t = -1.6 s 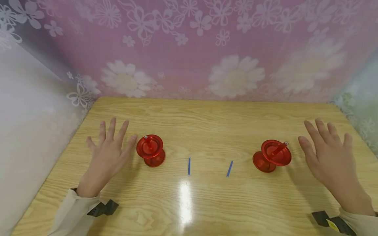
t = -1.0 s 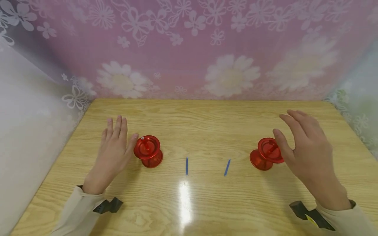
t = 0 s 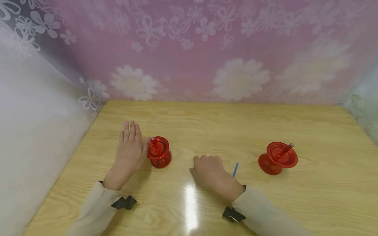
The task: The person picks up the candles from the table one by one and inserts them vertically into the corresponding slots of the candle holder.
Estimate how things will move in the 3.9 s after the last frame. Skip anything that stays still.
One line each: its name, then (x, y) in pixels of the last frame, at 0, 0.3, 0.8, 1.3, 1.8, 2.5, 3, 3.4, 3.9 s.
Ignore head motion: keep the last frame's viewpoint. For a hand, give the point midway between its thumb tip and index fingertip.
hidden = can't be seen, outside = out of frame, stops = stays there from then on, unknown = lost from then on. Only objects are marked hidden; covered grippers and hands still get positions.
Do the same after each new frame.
thin blue candle: hidden hidden hidden (187, 159) (186, 160) (183, 156) (167, 136) (155, 131) (153, 134)
right hand: (200, 169) (198, 171) (202, 170) (198, 163) (198, 163) (194, 159) (173, 141) (160, 136) (158, 138)

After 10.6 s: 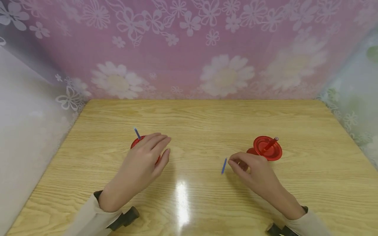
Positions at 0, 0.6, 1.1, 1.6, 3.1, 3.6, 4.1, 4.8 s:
thin blue candle: (224, 166) (224, 166) hidden hidden hidden (240, 157) (251, 151) (261, 146)
left hand: (175, 144) (215, 152) (233, 165) (235, 166) (229, 171) (236, 162) (250, 158) (259, 151)
right hand: (233, 164) (270, 176) (295, 153) (287, 131) (281, 129) (280, 130) stops

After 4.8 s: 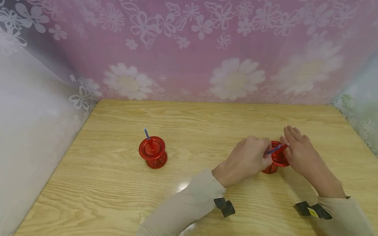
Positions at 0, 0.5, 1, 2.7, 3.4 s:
thin blue candle: (274, 150) (284, 140) (292, 137) stops
left hand: (269, 156) (284, 146) (296, 141) (294, 141) (292, 144)

